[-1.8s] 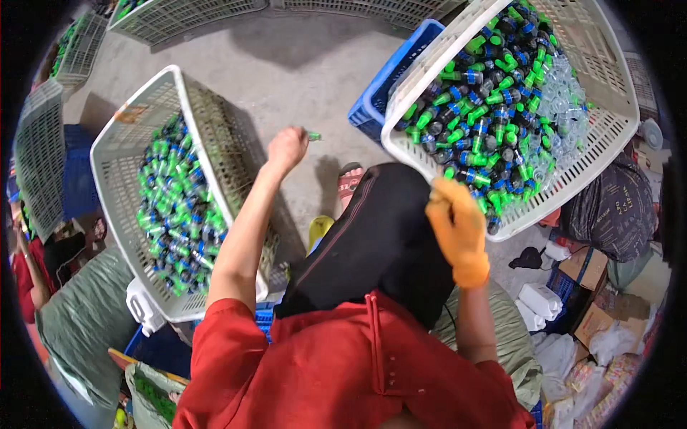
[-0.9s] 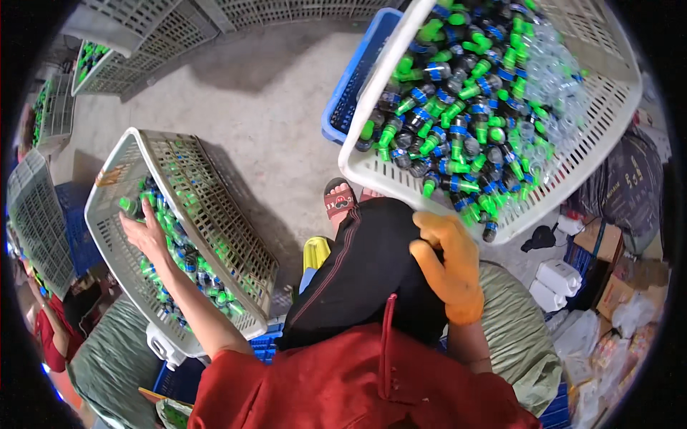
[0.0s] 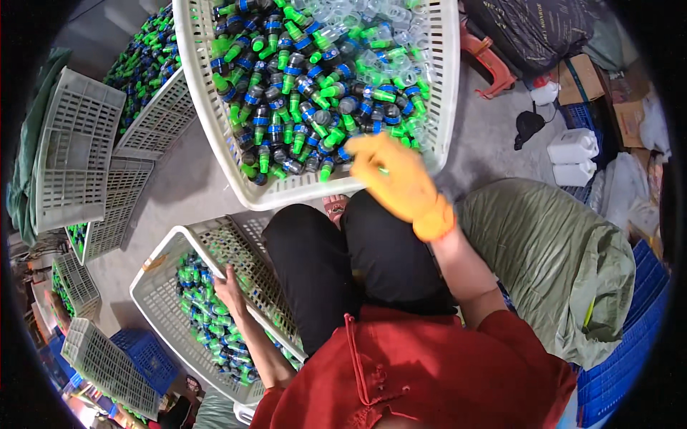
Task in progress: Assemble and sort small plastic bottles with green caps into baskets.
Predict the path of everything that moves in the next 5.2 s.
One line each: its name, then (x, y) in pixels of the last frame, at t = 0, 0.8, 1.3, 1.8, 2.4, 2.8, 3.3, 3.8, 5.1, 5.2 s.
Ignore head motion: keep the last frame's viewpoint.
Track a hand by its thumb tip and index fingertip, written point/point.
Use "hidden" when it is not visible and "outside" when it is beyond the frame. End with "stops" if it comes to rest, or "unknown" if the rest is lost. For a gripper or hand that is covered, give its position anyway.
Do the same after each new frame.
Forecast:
white basket of capped bottles: (218, 306) (205, 312) stops
small green-tipped bottle: hidden hidden hidden hidden hidden hidden (373, 219) (379, 256) (304, 112) (295, 112)
clear plastic cap: hidden hidden hidden hidden hidden hidden (404, 205) (390, 254) (315, 111) (302, 107)
clear plastic cap: hidden hidden hidden hidden hidden hidden hidden hidden (389, 61) (389, 90)
left hand: (228, 267)/(226, 271) (332, 191)/(323, 177) (334, 175)/(322, 164) (346, 163)/(344, 148) (360, 152)/(352, 135) (370, 98)/(371, 88) (381, 225)/(371, 209) (376, 257)/(369, 244) (296, 109)/(310, 88) (300, 112)/(299, 89)
right hand: (356, 174)/(354, 153) (427, 113)/(431, 102) (422, 112)/(422, 105) (421, 112)/(421, 105) (442, 103)/(458, 92) (413, 77)/(409, 57) (416, 217)/(409, 194) (395, 264)/(393, 246) (383, 76)/(385, 52) (391, 104)/(391, 80)

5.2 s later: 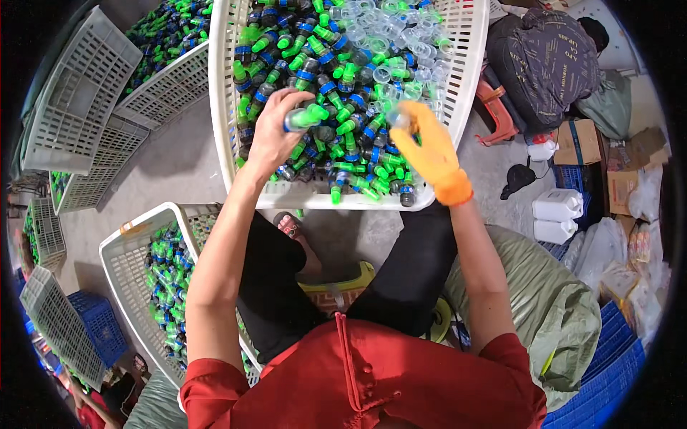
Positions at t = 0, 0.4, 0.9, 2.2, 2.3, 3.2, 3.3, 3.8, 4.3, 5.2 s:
small green-tipped bottle: (303, 118) (302, 212) (280, 225) hidden hidden hidden hidden hidden hidden hidden
small green-tipped bottle: hidden (334, 214) (329, 238) hidden hidden hidden hidden hidden hidden hidden
small green-tipped bottle: hidden hidden hidden hidden hidden (338, 239) (333, 247) (341, 144) (264, 167) (253, 254)
small green-tipped bottle: hidden hidden hidden hidden hidden hidden hidden hidden (315, 166) (282, 246)
clear plastic cap: (311, 115) (305, 205) (277, 214) hidden hidden hidden hidden hidden hidden hidden
clear plastic cap: (398, 118) (359, 215) (346, 238) hidden hidden hidden hidden hidden hidden hidden
clear plastic cap: hidden hidden hidden hidden hidden (350, 243) (341, 248) (352, 144) (260, 160) (251, 251)
left hand: (308, 118)/(313, 97) (336, 228)/(333, 203) (316, 229)/(319, 221) (289, 229)/(286, 208) (332, 193)/(343, 176) (328, 236)/(327, 219) (326, 233)/(323, 215) (325, 140)/(329, 113) (299, 170)/(301, 158) (271, 236)/(273, 234)
right hand: (397, 132)/(402, 109) (368, 228)/(363, 198) (356, 250)/(354, 224) (395, 98)/(407, 81) (384, 92)/(394, 74) (335, 260)/(342, 231) (327, 270)/(338, 243) (377, 108)/(375, 96) (357, 170)/(343, 148) (286, 261)/(289, 233)

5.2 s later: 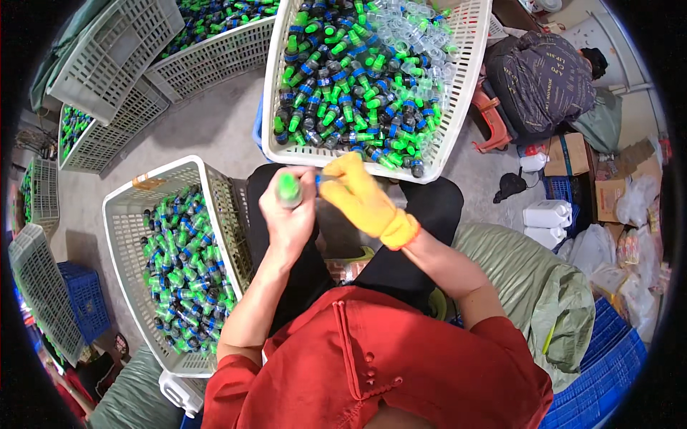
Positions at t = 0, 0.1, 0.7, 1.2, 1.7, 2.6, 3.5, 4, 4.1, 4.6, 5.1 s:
small green-tipped bottle: (289, 190) (267, 209) hidden hidden hidden hidden hidden hidden hidden hidden hidden
small green-tipped bottle: (319, 182) (295, 197) hidden hidden hidden hidden hidden hidden hidden hidden hidden
small green-tipped bottle: hidden hidden hidden (356, 136) (351, 185) (334, 95) (307, 165) (314, 185) (296, 175) (266, 212) hidden
small green-tipped bottle: hidden hidden hidden hidden hidden hidden (345, 167) (342, 178) (335, 174) (285, 191) hidden
small green-tipped bottle: (312, 183) (312, 183) (312, 183) (312, 183) (312, 183) (312, 183) (312, 183) (312, 183) (312, 183) (312, 183) (331, 188)
clear plastic cap: (288, 187) (265, 207) hidden hidden hidden hidden hidden hidden hidden hidden hidden
clear plastic cap: hidden hidden hidden (374, 122) (361, 187) (343, 97) (305, 157) (315, 180) (294, 168) (268, 212) hidden
left hand: (310, 173)/(311, 173) (286, 192)/(288, 192) (325, 82)/(341, 67) (365, 149)/(358, 128) (348, 189)/(345, 171) (325, 85)/(329, 81) (333, 154)/(333, 151) (332, 168)/(331, 163) (319, 164)/(320, 161) (278, 183)/(277, 177) (160, 254)/(145, 250)
right hand: (323, 193)/(327, 170) (298, 210)/(297, 187) (396, 96)/(400, 85) (380, 127)/(384, 114) (355, 205)/(355, 171) (406, 80)/(415, 65) (353, 178)/(352, 160) (342, 187)/(342, 178) (337, 189)/(338, 180) (295, 183)/(287, 195) (298, 195)/(299, 189)

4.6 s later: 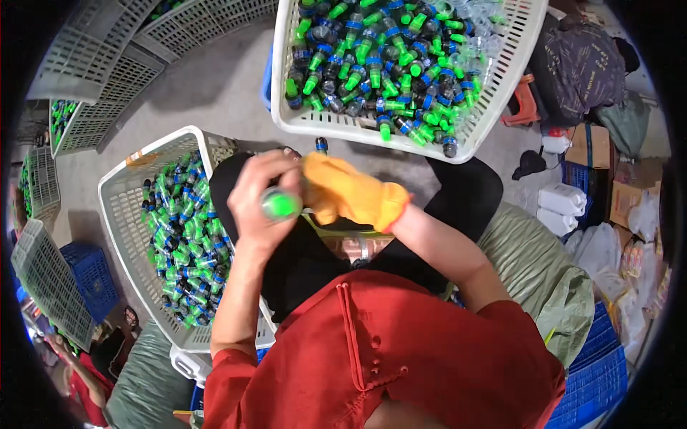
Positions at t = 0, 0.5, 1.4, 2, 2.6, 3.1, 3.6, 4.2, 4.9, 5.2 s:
small green-tipped bottle: (321, 146) (346, 155) (389, 171) (402, 170) (388, 194) (394, 190) (390, 192) (384, 194) (339, 56) (296, 60)
clear plastic cap: hidden hidden hidden (430, 169) (397, 216) (408, 210) (409, 203) (410, 193) (359, 54) (310, 46)
left hand: (293, 169)/(292, 163) (161, 238)/(146, 233) (399, 190)/(393, 170) (420, 190)/(414, 171) (377, 219)/(369, 200) (387, 207)/(379, 186) (380, 169)/(384, 153) (397, 218)/(399, 203) (327, 41)/(334, 32) (346, 67)/(347, 54)
right hand: (313, 167)/(303, 179) (312, 161)/(312, 154) (472, 124)/(472, 113) (437, 183)/(433, 162) (400, 228)/(390, 209) (396, 217)/(400, 190) (397, 160)/(389, 166) (420, 207)/(423, 185) (455, 129)/(459, 110) (456, 131)/(463, 106)

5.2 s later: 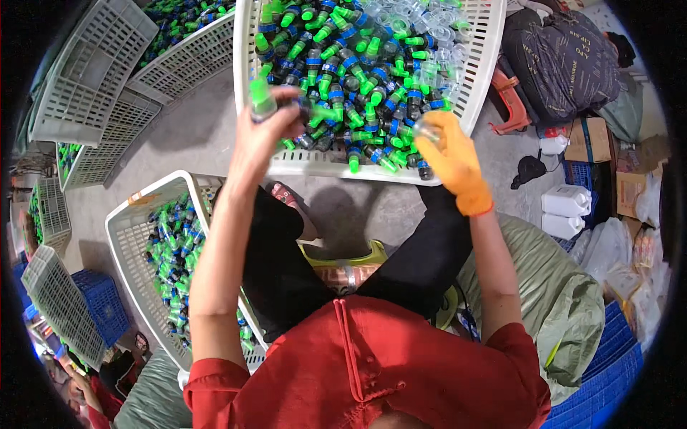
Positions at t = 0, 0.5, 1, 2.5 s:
small green-tipped bottle: (262, 102) (303, 215) (269, 258) hidden
small green-tipped bottle: (309, 110) (332, 205) (298, 234) hidden
clear plastic cap: (260, 93) (302, 210) (269, 257) hidden
clear plastic cap: (425, 131) (340, 204) hidden hidden
left hand: (294, 108)/(296, 94) (320, 193)/(318, 187) (285, 229)/(286, 227) (353, 210)/(346, 193)
right hand: (418, 152)/(422, 124) (333, 220)/(336, 189) (308, 240)/(307, 236) (417, 165)/(426, 148)

